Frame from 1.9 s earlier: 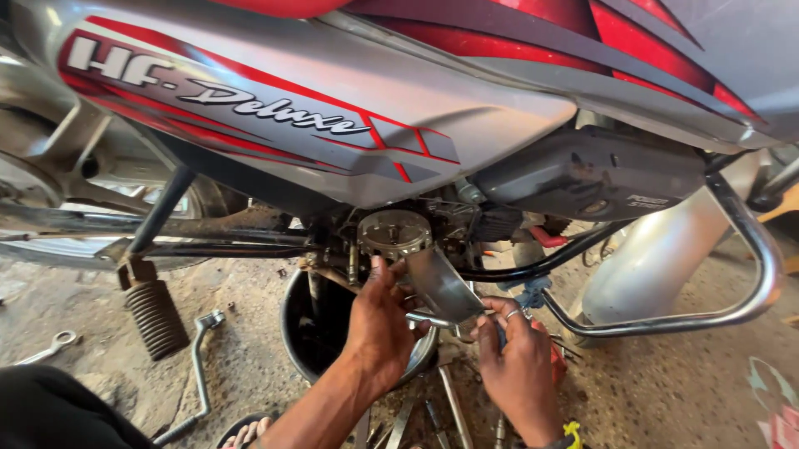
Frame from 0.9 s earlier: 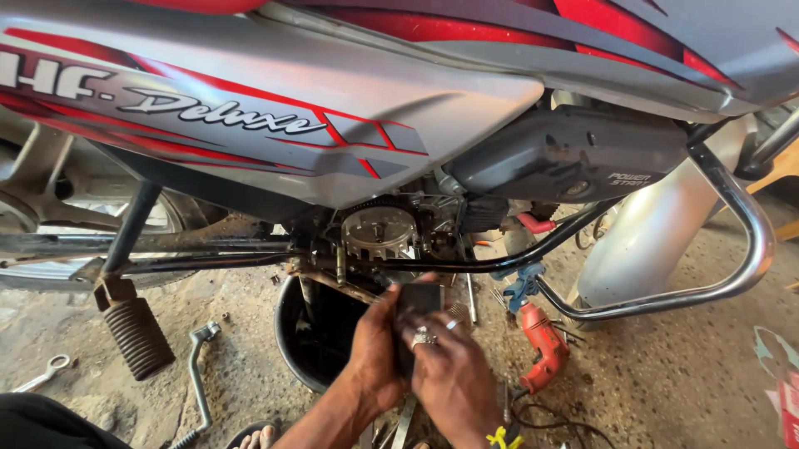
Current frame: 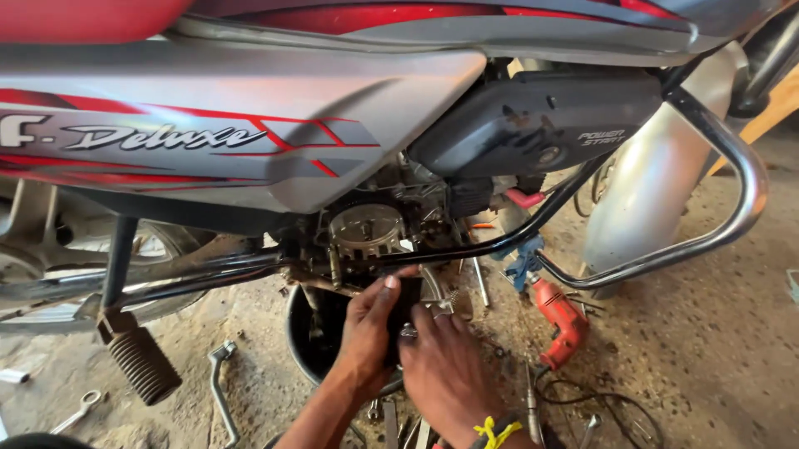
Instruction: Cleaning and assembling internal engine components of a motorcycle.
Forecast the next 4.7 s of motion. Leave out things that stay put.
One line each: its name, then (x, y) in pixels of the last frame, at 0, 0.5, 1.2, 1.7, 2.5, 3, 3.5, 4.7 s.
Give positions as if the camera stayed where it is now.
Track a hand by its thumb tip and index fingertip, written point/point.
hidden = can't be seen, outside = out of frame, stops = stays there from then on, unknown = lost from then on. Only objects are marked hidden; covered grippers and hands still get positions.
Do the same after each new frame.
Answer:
dark steel clutch drum: (403, 318) (391, 299) (387, 297) (404, 306) (401, 293) (374, 296) (420, 298) (502, 372)
small dark blue-grey rag: (469, 319) (474, 288) (505, 232) (386, 295) (373, 301) (469, 349) (467, 319) hidden
left hand: (393, 282)/(416, 274) (343, 258)/(384, 245) (339, 271)/(369, 265) (357, 264)/(397, 249) (368, 266)/(403, 251) (319, 260)/(365, 235) (375, 282)/(408, 252) (347, 345)/(336, 292)
right hand: (404, 349)/(410, 345) (480, 294)/(467, 263) (520, 238)/(515, 214) (398, 297)/(389, 274) (376, 306)/(374, 296) (475, 344)/(459, 315) (457, 321)/(466, 322) (530, 380)/(534, 376)

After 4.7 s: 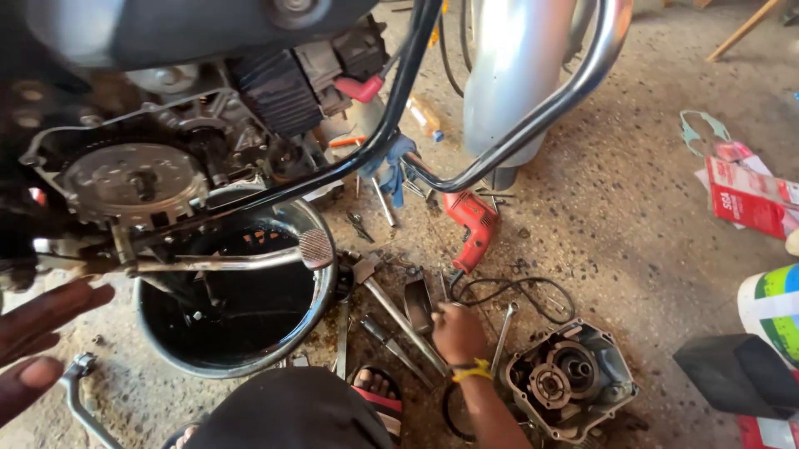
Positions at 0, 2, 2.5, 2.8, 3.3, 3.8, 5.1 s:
round silver cover plate with bearing: (549, 384) (549, 384) (549, 384) (523, 375) (602, 215) hidden hidden
right hand: (435, 312)/(441, 306) (632, 346)/(637, 328) (551, 372)/(561, 370) (547, 370)/(561, 366) (600, 255)/(624, 251) outside/(21, 149) outside

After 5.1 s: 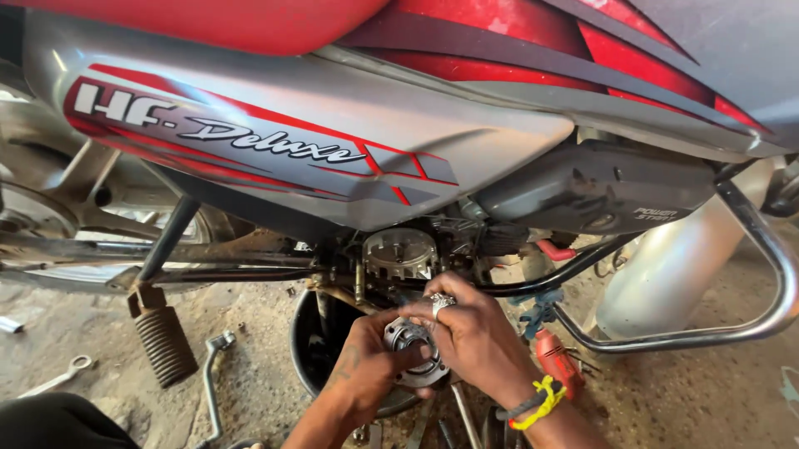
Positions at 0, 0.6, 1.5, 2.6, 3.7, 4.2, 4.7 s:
small dark blue-grey rag: (409, 303) (462, 340) (421, 347) (429, 310) (487, 311) (429, 340) (441, 339)
round silver cover plate with bearing: (417, 350) (402, 320) (397, 323) (409, 324) (468, 355) (457, 359) (421, 331)
left hand: (429, 348)/(431, 318) (408, 331)/(409, 309) (398, 322)/(394, 303) (412, 320)/(408, 300) (444, 352)/(445, 340) (436, 354)/(441, 338) (410, 329)/(411, 313)
right hand: (424, 318)/(407, 303) (447, 340)/(450, 333) (429, 386)/(424, 365) (431, 335)/(430, 318) (480, 321)/(468, 300) (458, 343)/(427, 323) (469, 370)/(444, 349)

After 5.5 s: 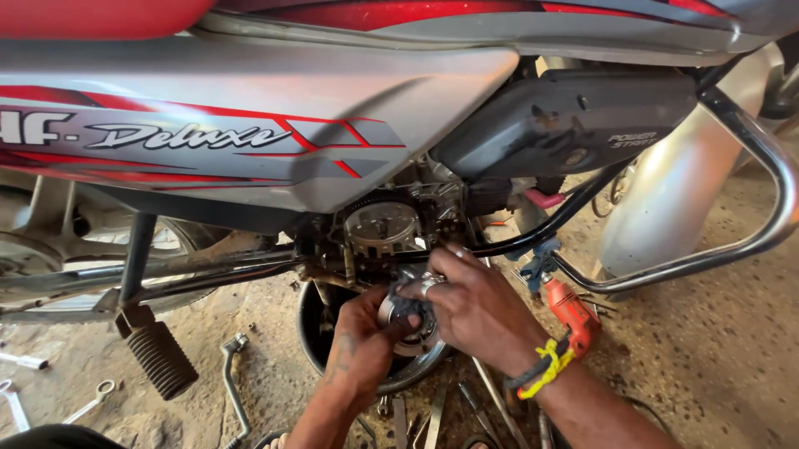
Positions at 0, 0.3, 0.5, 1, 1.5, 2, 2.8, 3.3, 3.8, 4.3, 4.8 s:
small dark blue-grey rag: (406, 307) (441, 317) (401, 273) (459, 277) (397, 277) (401, 355) (416, 295) (440, 295) (400, 298) (435, 273) (404, 293)
round silver cover plate with bearing: (409, 319) (389, 303) (408, 318) (396, 303) (388, 300) (359, 286) (377, 298) (380, 293) (373, 293) (380, 291) (370, 294)
left hand: (419, 323)/(419, 301) (394, 304)/(394, 289) (412, 316)/(414, 299) (406, 303)/(406, 290) (400, 298)/(392, 281) (362, 280)/(353, 269) (381, 295)/(364, 280) (379, 289)/(366, 276) (373, 288)/(355, 277) (375, 285)/(369, 274) (368, 291)/(357, 272)
right hand: (434, 300)/(406, 289) (451, 302)/(430, 294) (428, 289)/(398, 282) (437, 290)/(442, 280) (415, 286)/(397, 275) (399, 357)/(399, 344) (432, 324)/(412, 304) (437, 306)/(424, 291) (403, 322)/(400, 306) (443, 269)/(438, 238) (404, 332)/(405, 316)

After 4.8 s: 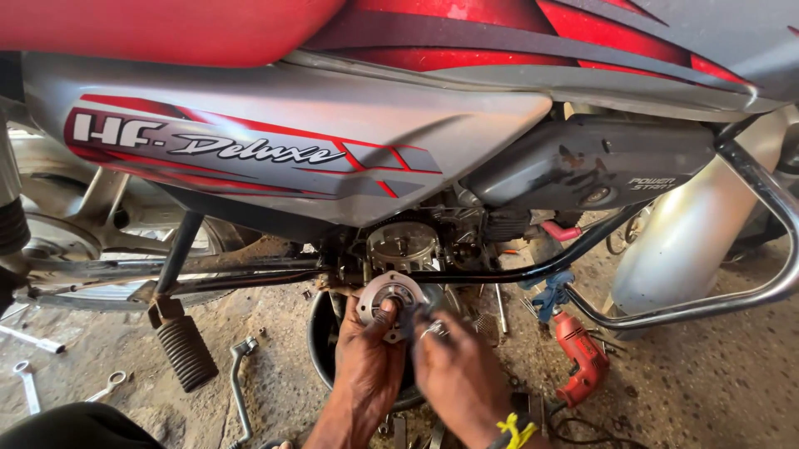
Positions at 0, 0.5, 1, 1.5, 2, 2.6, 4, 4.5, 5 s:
small dark blue-grey rag: (423, 309) (447, 312) (463, 298) (421, 324) (416, 340) (416, 350) (428, 340) stops
round silver cover plate with bearing: (391, 307) (402, 308) (429, 356) (404, 337) (393, 336) (400, 348) (406, 349) (406, 345) (411, 351)
left hand: (389, 303)/(380, 284) (400, 308)/(391, 287) (391, 311)/(445, 323) (377, 302)/(415, 299) (369, 309)/(403, 304) (384, 313)/(412, 314) (384, 314)/(416, 314) (381, 313)/(414, 312) (389, 319)/(419, 320)
right hand: (420, 347)/(422, 332) (426, 327)/(437, 301) (452, 316)/(453, 295) (434, 337)/(429, 326) (412, 355)/(411, 329) (415, 351)/(417, 334) (433, 339)/(442, 336) (426, 355)/(422, 322) (425, 348)/(436, 338)

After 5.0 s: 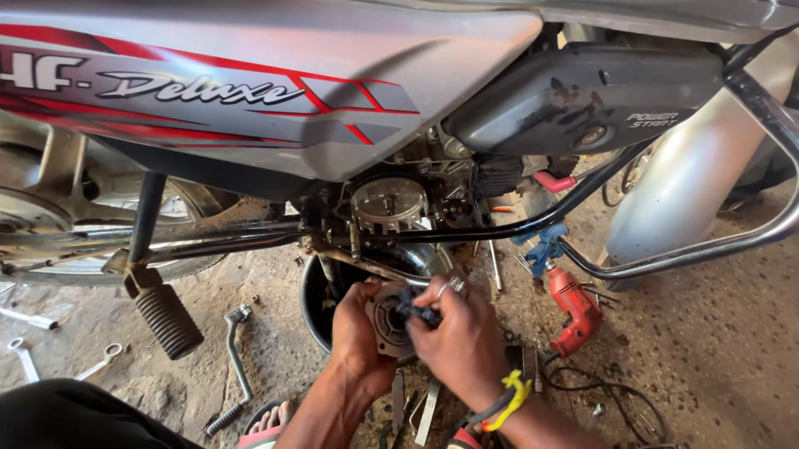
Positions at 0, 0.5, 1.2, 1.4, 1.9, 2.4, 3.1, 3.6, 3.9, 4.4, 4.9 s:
small dark blue-grey rag: (418, 308) (440, 300) (422, 306) (427, 316) (463, 273) (434, 307) (420, 304) (447, 260) (446, 270) (445, 287) (410, 294)
left hand: (374, 288)/(405, 288) (372, 288)/(414, 288) (377, 288)/(397, 288) (376, 290)/(402, 289) (376, 283)/(414, 279) (384, 288)/(419, 290) (374, 287)/(406, 284) (379, 275)/(424, 273) (373, 281)/(400, 285) (367, 271)/(402, 265) (388, 280)/(407, 281)
right hand: (413, 316)/(423, 306) (434, 306)/(422, 292) (414, 322)/(416, 299) (417, 323)/(426, 304) (463, 284)/(464, 259) (429, 326)/(422, 287) (419, 315)/(423, 300) (451, 275)/(441, 250) (430, 306)/(406, 287) (455, 291)/(446, 264) (401, 309)/(407, 273)

